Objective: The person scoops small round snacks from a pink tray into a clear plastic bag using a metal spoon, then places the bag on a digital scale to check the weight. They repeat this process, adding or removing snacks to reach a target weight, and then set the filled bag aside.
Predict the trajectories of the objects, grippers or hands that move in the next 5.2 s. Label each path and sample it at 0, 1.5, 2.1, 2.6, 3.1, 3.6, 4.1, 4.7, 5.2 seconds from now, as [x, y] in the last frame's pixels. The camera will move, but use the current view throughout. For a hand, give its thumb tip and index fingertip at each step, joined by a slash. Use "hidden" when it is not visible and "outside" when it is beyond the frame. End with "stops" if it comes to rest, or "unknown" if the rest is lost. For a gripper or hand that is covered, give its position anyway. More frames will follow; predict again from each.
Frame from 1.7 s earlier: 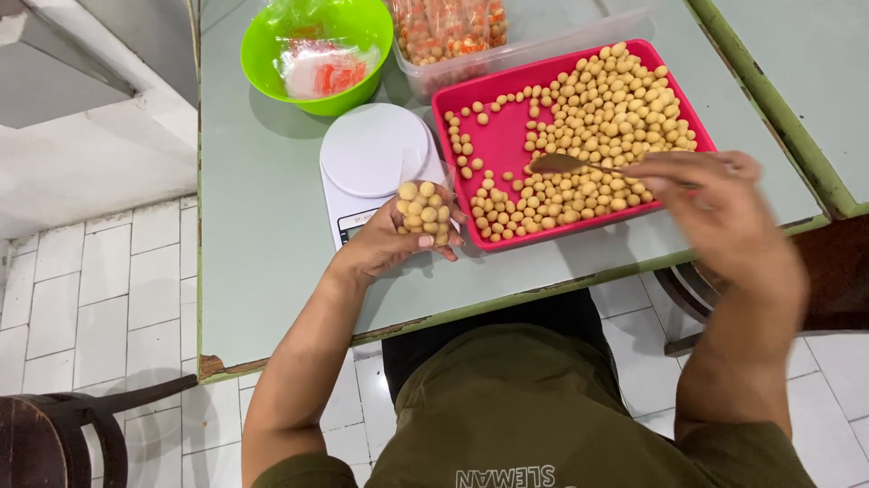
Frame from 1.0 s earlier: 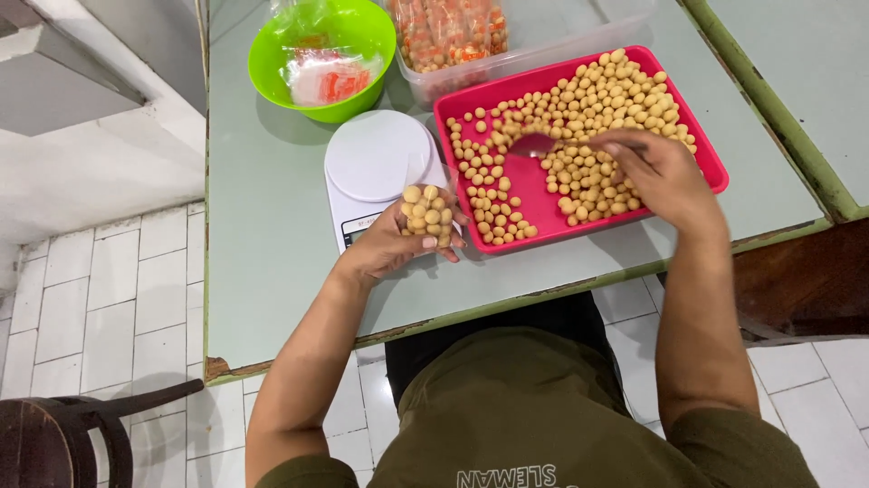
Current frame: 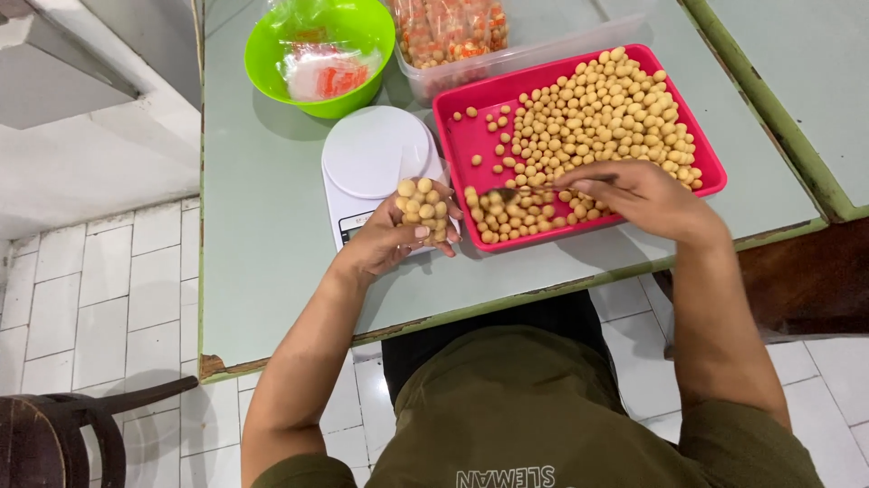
metal spoon: [546, 187] [531, 133] [563, 191] [596, 133] [506, 159] [542, 153] [545, 188] [571, 209] [571, 209]
small clear plastic snack bag: [422, 205] [418, 205] [431, 206] [442, 213] [435, 214] [417, 193] [411, 177] [395, 164] [340, 156]
left hand: [430, 234]/[449, 196] [422, 237]/[444, 193] [440, 242]/[452, 201] [450, 246]/[462, 208] [442, 247]/[459, 199] [430, 231]/[442, 183] [430, 207]/[422, 161] [417, 191]/[374, 158] [373, 164]/[311, 145]
right hand: [579, 190]/[554, 186] [554, 127]/[543, 121] [598, 170]/[582, 175] [649, 103]/[630, 117] [562, 151]/[534, 143] [578, 157]/[566, 150] [606, 189]/[605, 192] [430, 170]/[423, 121] [325, 126]/[336, 126]

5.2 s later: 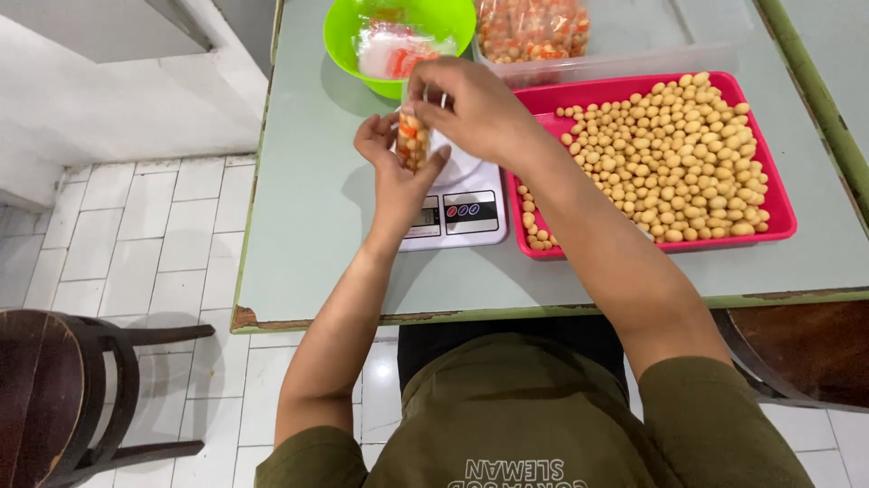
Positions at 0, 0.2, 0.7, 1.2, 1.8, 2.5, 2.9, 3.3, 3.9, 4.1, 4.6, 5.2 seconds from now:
small clear plastic snack bag: [413, 137] [411, 132] [416, 143] [420, 145] [420, 144] [423, 145] [423, 146] [423, 145] [424, 145] [425, 145] [447, 156] [484, 188]
left hand: [441, 151]/[383, 122] [361, 131]/[345, 124] [346, 133]/[352, 125] [348, 134]/[358, 125] [348, 133]/[361, 126] [349, 134]/[360, 126] [347, 134]/[360, 126] [348, 134]/[359, 128] [348, 134]/[360, 127] [349, 134]/[364, 126] [468, 179]/[435, 132] [500, 223]/[493, 170]
right hand: [408, 105]/[418, 106] [394, 102]/[408, 103] [428, 106]/[436, 106] [442, 111]/[448, 111] [443, 112]/[450, 113] [448, 110]/[454, 113] [449, 112]/[455, 114] [450, 112]/[456, 116] [451, 112]/[457, 114] [450, 110]/[455, 111] [459, 125]/[456, 118] [472, 209]/[471, 155]

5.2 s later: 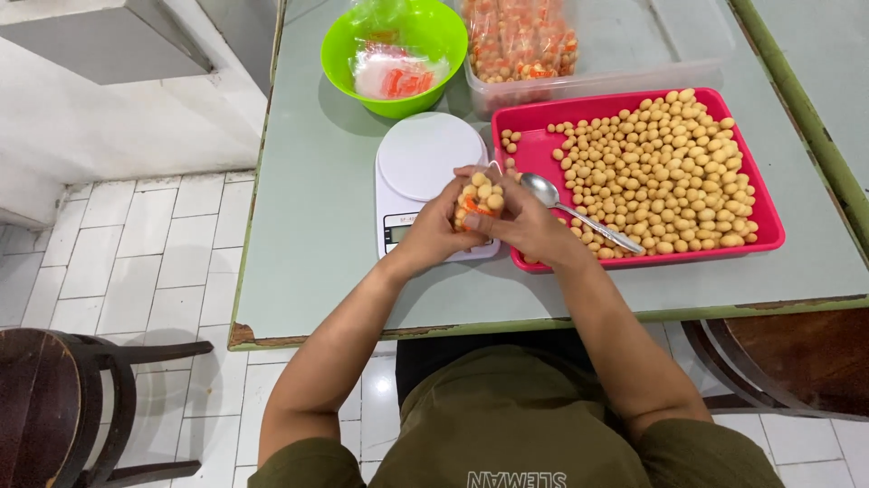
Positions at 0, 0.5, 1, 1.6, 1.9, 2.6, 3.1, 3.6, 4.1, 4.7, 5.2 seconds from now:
small clear plastic snack bag: [478, 201] [485, 204] [487, 209] [495, 202] [498, 200] [494, 204] [500, 201] [491, 201] [428, 158] [416, 165] [418, 169]
left hand: [494, 235]/[486, 183] [497, 243]/[495, 203] [499, 247]/[495, 212] [507, 238]/[500, 203] [510, 238]/[506, 198] [516, 237]/[506, 201] [516, 232]/[506, 195] [511, 229]/[503, 188] [439, 176]/[420, 143] [322, 139]/[342, 130] [337, 138]/[358, 133]
right hand: [465, 222]/[464, 169] [474, 207]/[465, 175] [492, 191]/[473, 181] [507, 178]/[484, 178] [536, 160]/[491, 174] [492, 190]/[489, 180] [506, 174]/[495, 179] [504, 170]/[492, 166] [425, 128]/[429, 122] [420, 130]/[433, 121] [426, 123]/[441, 121]

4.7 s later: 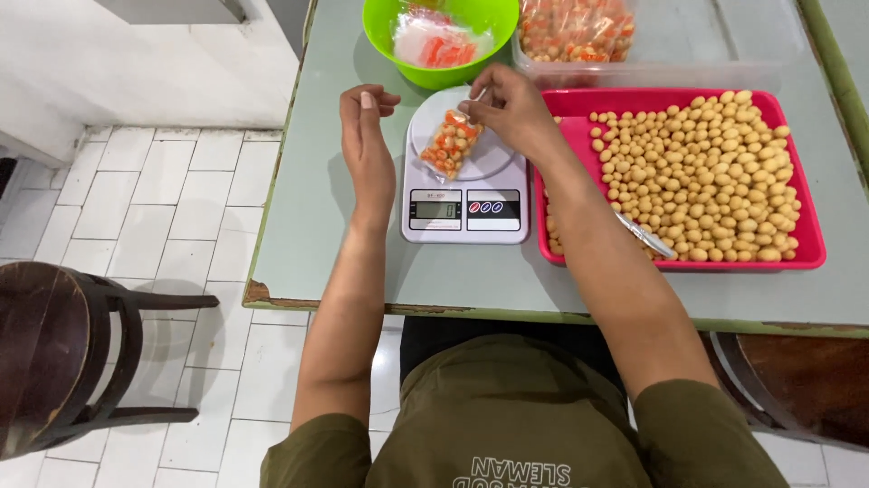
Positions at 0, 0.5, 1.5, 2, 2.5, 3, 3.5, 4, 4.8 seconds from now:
small clear plastic snack bag: [451, 141] [452, 145] [457, 145] [457, 144] [466, 127] [493, 164] [520, 182] [516, 184] [525, 178]
left hand: [363, 101]/[382, 95] [378, 102]/[399, 100] [371, 104]/[397, 99] [371, 104]/[397, 100] [410, 110]/[418, 108] [517, 196]/[503, 146] [527, 218]/[528, 174] [533, 216]/[527, 177] [537, 210]/[532, 169]
right hand: [460, 105]/[474, 97] [468, 98]/[483, 98] [485, 85]/[493, 95] [476, 105]/[490, 98] [482, 93]/[489, 71] [514, 144]/[537, 91] [499, 186]/[498, 159] [514, 164]/[495, 152] [579, 130]/[519, 134]

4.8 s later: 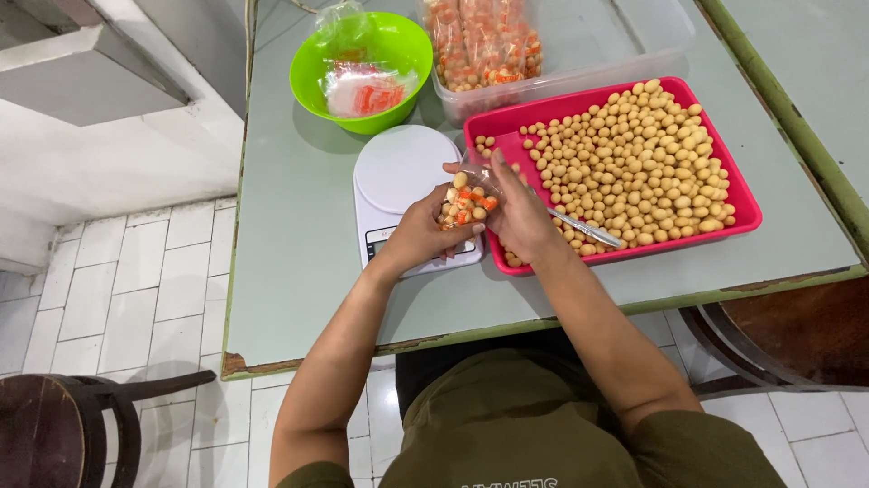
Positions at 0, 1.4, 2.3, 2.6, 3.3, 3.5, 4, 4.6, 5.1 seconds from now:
small clear plastic snack bag: [466, 202] [404, 186] [400, 179] stops
left hand: [480, 231]/[470, 193] [421, 203]/[397, 170] [322, 166]/[338, 154] [317, 167]/[337, 155] [297, 175]/[329, 156] [295, 176]/[328, 156] [294, 177]/[327, 155] stops
right hand: [499, 152]/[450, 164] [398, 166]/[398, 144] [404, 130]/[417, 132] [410, 124]/[424, 132] [417, 120]/[431, 132] stops

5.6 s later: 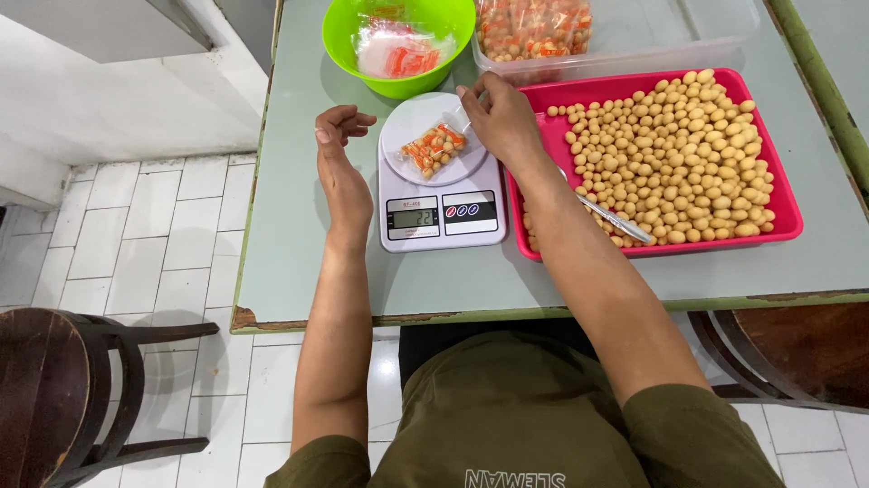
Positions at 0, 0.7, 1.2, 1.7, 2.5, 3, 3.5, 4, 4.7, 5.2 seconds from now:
small clear plastic snack bag: [433, 148] [433, 148] [434, 145] [447, 166] [481, 197] [493, 193] [505, 185] [465, 126] [443, 145] [443, 146]
left hand: [322, 134]/[356, 115] [322, 134]/[357, 116] [327, 132]/[360, 117] [470, 193]/[454, 147] [495, 224]/[495, 189] [510, 225]/[500, 199] [519, 218]/[513, 186] [393, 128]/[399, 121] [328, 131]/[354, 123] [321, 131]/[350, 123]
right hand: [459, 87]/[471, 104] [459, 88]/[473, 106] [463, 110]/[464, 91] [459, 128]/[464, 96] [488, 181]/[467, 177] [496, 172]/[489, 167] [553, 132]/[498, 144] [455, 95]/[444, 79] [458, 86]/[462, 90] [464, 87]/[469, 95]

